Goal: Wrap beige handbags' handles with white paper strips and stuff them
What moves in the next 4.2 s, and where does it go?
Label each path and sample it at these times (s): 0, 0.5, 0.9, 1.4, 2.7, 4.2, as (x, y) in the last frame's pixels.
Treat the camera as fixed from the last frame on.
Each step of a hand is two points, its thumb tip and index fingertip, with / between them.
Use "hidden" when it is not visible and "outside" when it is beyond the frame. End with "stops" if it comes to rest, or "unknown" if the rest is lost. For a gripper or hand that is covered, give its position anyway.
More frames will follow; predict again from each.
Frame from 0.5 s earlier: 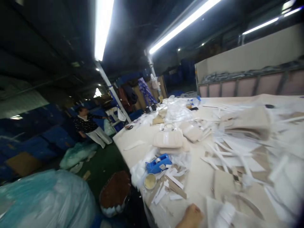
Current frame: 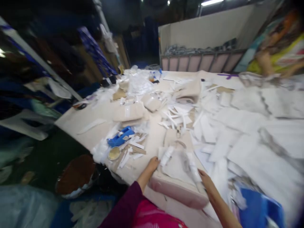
white protective sheet: (178, 165) (176, 161) (176, 159) (177, 157) (179, 155) (177, 162)
left hand: (163, 162)/(161, 162) (161, 160)/(160, 160) (160, 155)/(159, 156) (164, 151)/(162, 150) (186, 177)/(187, 178) (160, 171)/(163, 158)
right hand: (194, 168)/(193, 169) (194, 175)/(193, 173) (197, 178)/(197, 177) (196, 168)/(196, 166) (196, 174)/(196, 175) (183, 191)/(181, 176)

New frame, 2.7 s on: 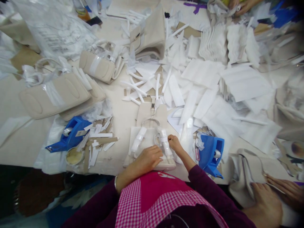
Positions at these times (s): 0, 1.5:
left hand: (160, 158)/(161, 158) (132, 166)/(132, 149)
right hand: (169, 143)/(168, 144) (159, 172)/(156, 160)

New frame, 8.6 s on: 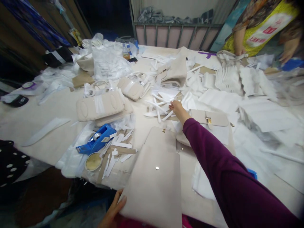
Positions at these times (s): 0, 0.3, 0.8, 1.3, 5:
left hand: (126, 195)/(126, 186) (129, 194)/(129, 180) (146, 156)/(146, 153) (147, 153)/(144, 155) unknown

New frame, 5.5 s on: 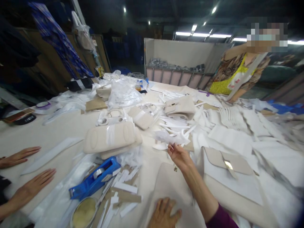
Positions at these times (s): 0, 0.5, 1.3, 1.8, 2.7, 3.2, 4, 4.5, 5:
beige handbag with gold clasp: (173, 199) outside stops
thin white tissue sheet: (166, 139) (195, 226) (179, 221) (173, 215) outside outside outside outside outside
left hand: outside/(183, 214) outside/(188, 218) unknown
right hand: (175, 144)/(177, 146) outside outside outside/(183, 219) outside/(209, 226) unknown

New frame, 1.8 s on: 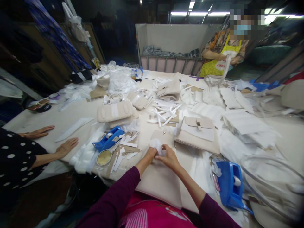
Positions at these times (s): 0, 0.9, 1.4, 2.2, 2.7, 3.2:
thin white tissue sheet: (157, 147) (168, 152) (172, 154) (178, 158) (175, 162) (174, 162)
right hand: (161, 155)/(163, 149) (177, 147)/(176, 149) unknown

